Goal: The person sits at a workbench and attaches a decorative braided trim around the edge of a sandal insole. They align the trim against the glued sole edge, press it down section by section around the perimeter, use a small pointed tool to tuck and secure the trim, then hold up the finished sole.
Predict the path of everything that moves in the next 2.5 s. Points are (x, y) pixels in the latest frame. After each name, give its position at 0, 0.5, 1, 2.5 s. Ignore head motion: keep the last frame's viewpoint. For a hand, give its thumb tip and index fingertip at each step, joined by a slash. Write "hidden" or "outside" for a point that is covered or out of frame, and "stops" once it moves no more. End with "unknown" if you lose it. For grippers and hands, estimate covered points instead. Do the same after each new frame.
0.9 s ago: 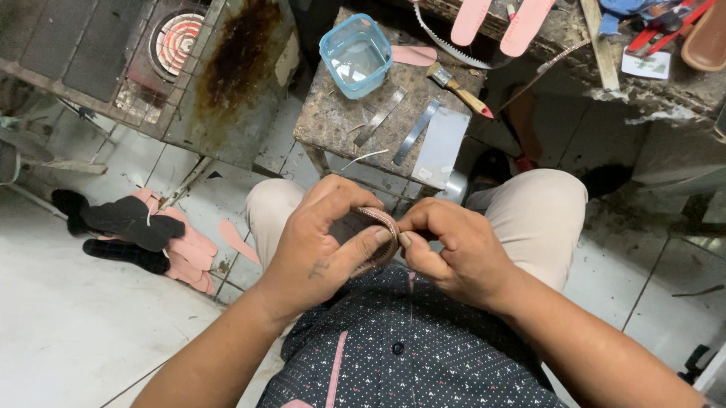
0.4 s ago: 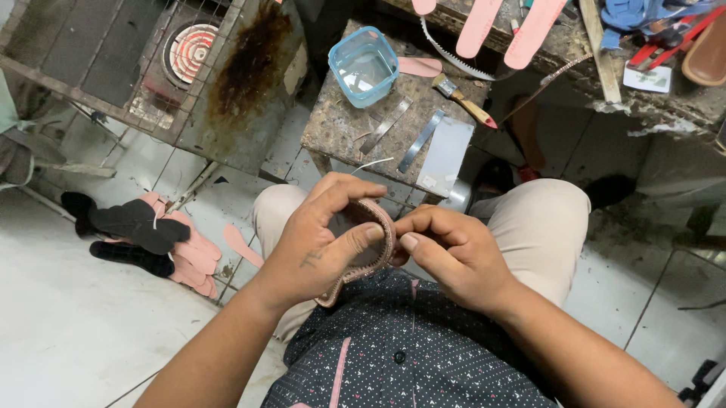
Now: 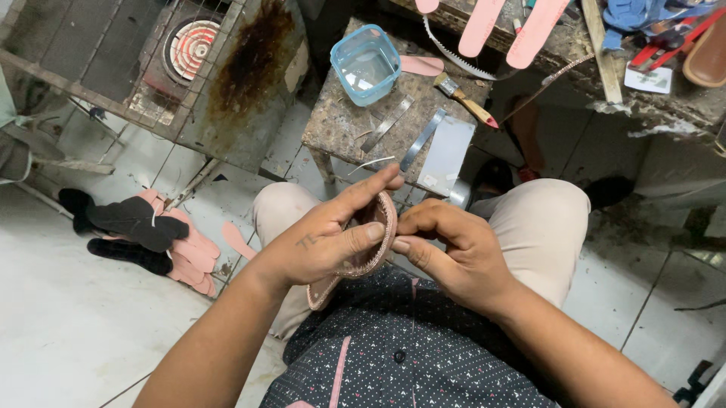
brown sandal insole with pink trim: (356, 245) (398, 243) (453, 274) (261, 200)
left hand: (381, 232)/(395, 168) (410, 256)/(404, 227) (444, 277)/(446, 264) (312, 214)/(299, 164)
right hand: (404, 248)/(401, 234) (437, 244)/(433, 216) (465, 281)/(472, 261) (399, 282)/(402, 224)

